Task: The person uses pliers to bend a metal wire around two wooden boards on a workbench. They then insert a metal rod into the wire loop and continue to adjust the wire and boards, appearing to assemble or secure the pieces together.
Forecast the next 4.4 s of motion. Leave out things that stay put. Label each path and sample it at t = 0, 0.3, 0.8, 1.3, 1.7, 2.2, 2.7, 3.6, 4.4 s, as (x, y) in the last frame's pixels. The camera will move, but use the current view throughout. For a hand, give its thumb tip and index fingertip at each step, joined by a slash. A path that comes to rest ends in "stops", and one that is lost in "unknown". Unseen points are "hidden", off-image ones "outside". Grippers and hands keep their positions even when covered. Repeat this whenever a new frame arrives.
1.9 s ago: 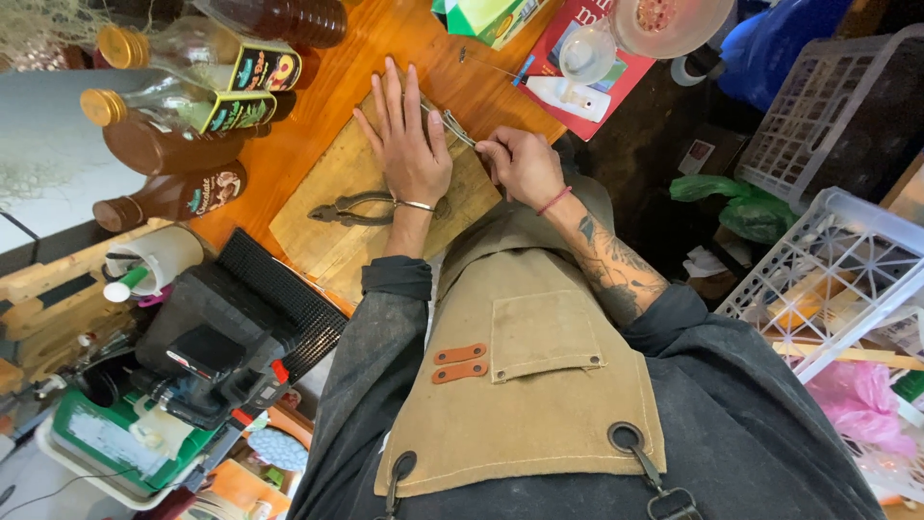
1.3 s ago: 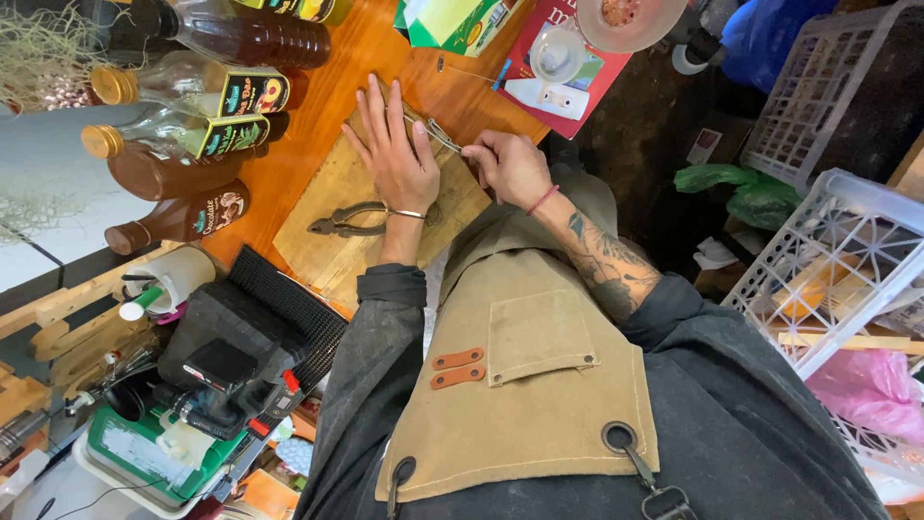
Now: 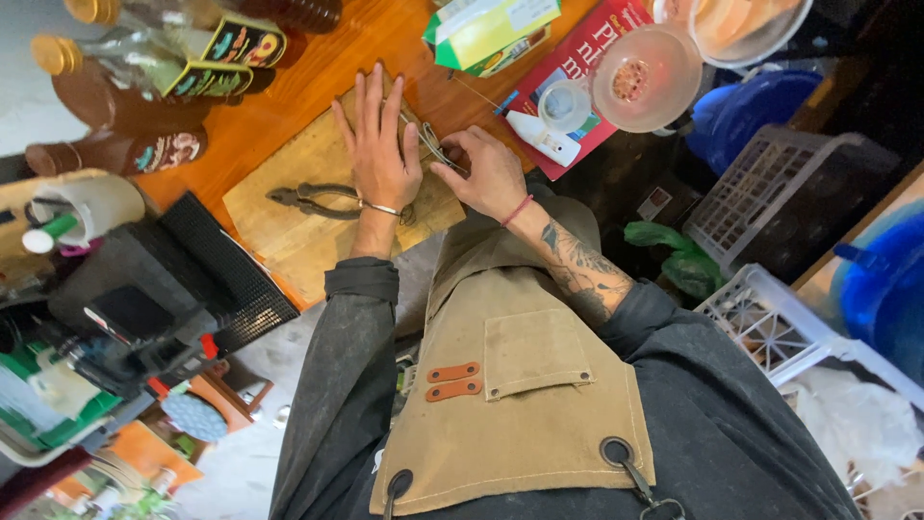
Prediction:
joined wooden boards: (341, 198) (341, 198) (341, 198) (341, 198) (341, 198) (345, 214) (388, 214) (370, 228) (370, 228)
bent metal wire: (432, 143) (432, 141) (443, 141) (458, 117) (481, 172) (476, 192) (521, 250) (419, 296) (404, 308)
dark metal pliers: (308, 198) (308, 198) (308, 198) (308, 198) (308, 198) (308, 198) (372, 203) (359, 214) (359, 214)
left hand: (412, 122)/(402, 75) (415, 119)/(404, 78) (427, 125)/(410, 78) (469, 234)/(414, 191) (409, 280)/(407, 247) (399, 284)/(399, 259) (408, 300)/(413, 291) (391, 314)/(406, 315) (395, 312)/(396, 324)
right hand: (432, 165)/(444, 148) (435, 162)/(446, 147) (446, 160)/(454, 149) (465, 151)/(470, 148) (482, 200)/(484, 198) (468, 218)/(480, 224) (503, 273)/(509, 293) (421, 297)/(437, 305) (406, 307)/(427, 310)

